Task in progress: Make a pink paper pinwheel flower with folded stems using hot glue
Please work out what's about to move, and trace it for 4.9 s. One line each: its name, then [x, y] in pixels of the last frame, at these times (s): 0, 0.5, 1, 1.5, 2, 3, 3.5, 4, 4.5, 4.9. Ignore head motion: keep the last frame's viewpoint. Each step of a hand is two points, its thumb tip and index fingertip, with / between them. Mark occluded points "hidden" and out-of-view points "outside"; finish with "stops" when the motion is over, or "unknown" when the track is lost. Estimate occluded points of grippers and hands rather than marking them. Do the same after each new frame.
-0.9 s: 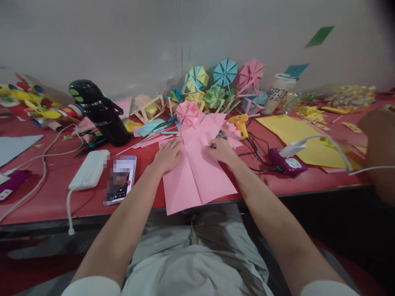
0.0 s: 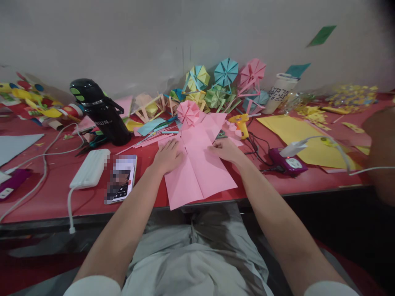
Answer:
pink paper strip: [209, 168] [205, 158] [204, 156] [201, 151] [201, 147] [203, 147] [208, 152] [216, 162] [227, 156] [223, 155]
pink paper strip: [181, 175] [178, 168] [177, 168] [176, 162] [174, 159] [173, 156] [167, 158] [159, 162] stops
left hand: [182, 153]/[180, 142] [185, 155]/[175, 142] [182, 153]/[175, 142] [185, 154]/[177, 142] [179, 148]/[175, 143] [185, 160]/[177, 147] [176, 166]/[173, 150] [169, 165]/[166, 153] [199, 154]/[202, 134] [204, 143]/[206, 141]
right hand: [208, 148]/[217, 153] [207, 147]/[214, 152] [206, 147]/[215, 152] [206, 152]/[213, 152] [206, 150]/[213, 151] [210, 161]/[209, 142] [220, 154]/[215, 146] [229, 152]/[222, 148] [234, 148]/[235, 147] [236, 139]/[236, 140]

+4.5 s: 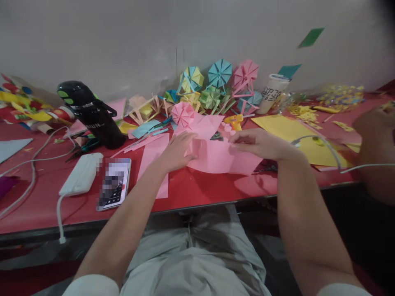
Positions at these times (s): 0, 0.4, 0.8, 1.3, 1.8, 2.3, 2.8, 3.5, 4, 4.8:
pink paper strip: [222, 158] [218, 157] [199, 167] [195, 169] [194, 170] [197, 171] [199, 172] [198, 172] [197, 172] [192, 175]
left hand: [195, 156]/[197, 136] [199, 145]/[201, 143] [178, 150]/[174, 154] [183, 161]/[188, 154] [184, 160]/[187, 163] [189, 164]/[195, 159] [197, 173]/[198, 158] [195, 176]/[195, 159] [193, 173]/[195, 159] [184, 148]/[182, 153]
right hand: [229, 149]/[231, 148] [230, 140]/[231, 141] [216, 153]/[215, 153] [208, 155]/[204, 157] [207, 158]/[198, 154] [206, 162]/[200, 160] [205, 169]/[200, 161] [211, 170]/[206, 160] [211, 163]/[213, 162] [209, 144]/[206, 138]

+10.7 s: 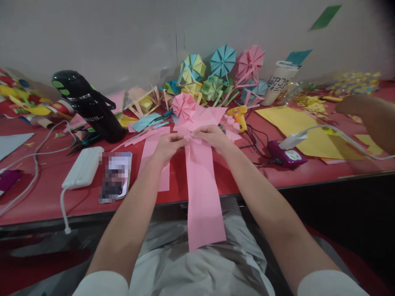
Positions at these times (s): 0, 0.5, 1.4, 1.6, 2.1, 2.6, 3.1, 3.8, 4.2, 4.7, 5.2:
pink paper strip: [202, 187] [201, 188] [194, 170] [194, 177] [195, 185] [192, 178] [196, 166] [203, 150] [205, 142] stops
left hand: [193, 142]/[187, 141] [195, 141]/[189, 141] [196, 146]/[195, 141] [196, 136]/[193, 135] [189, 133]/[186, 138] [195, 135]/[191, 142] [198, 145]/[196, 146] [194, 153]/[192, 151] [185, 147]/[185, 147] [179, 147]/[181, 148] [176, 146]/[176, 148]
right hand: [190, 135]/[192, 137] [185, 137]/[190, 139] [200, 123]/[201, 126] [193, 128]/[196, 131] [186, 134]/[191, 137] [191, 128]/[195, 132] [203, 121]/[205, 124] [226, 111]/[227, 114] [234, 108]/[236, 112] [235, 106]/[237, 112] unknown

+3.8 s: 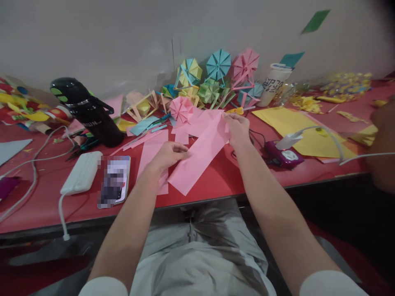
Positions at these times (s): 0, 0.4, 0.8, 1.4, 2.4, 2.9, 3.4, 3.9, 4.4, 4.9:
pink paper strip: [201, 153] [204, 144] [204, 142] [203, 142] [186, 163] [189, 162] stops
left hand: [192, 156]/[190, 153] [183, 150]/[184, 150] [178, 150]/[179, 151] [174, 149]/[174, 151] [169, 156]/[172, 157] [167, 156]/[175, 158] [167, 157]/[172, 160] [172, 156]/[176, 157] [170, 162]/[175, 162] [183, 168]/[179, 155]
right hand: [223, 113]/[224, 117] [231, 110]/[233, 114] [232, 109]/[234, 114] unknown

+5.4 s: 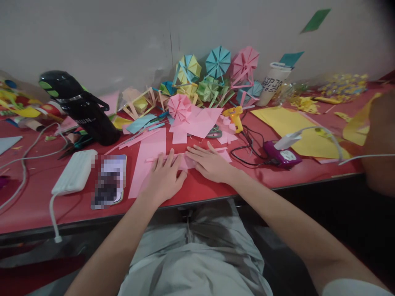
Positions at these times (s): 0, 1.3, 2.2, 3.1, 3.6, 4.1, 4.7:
left hand: [184, 171]/[180, 155] [180, 172]/[172, 154] [167, 167]/[169, 156] [167, 166]/[170, 161] [169, 167]/[172, 157] [178, 170]/[177, 155] [179, 169]/[178, 156]
right hand: [195, 163]/[184, 153] [211, 160]/[207, 149] [210, 155]/[203, 149] [190, 163]/[181, 156] stops

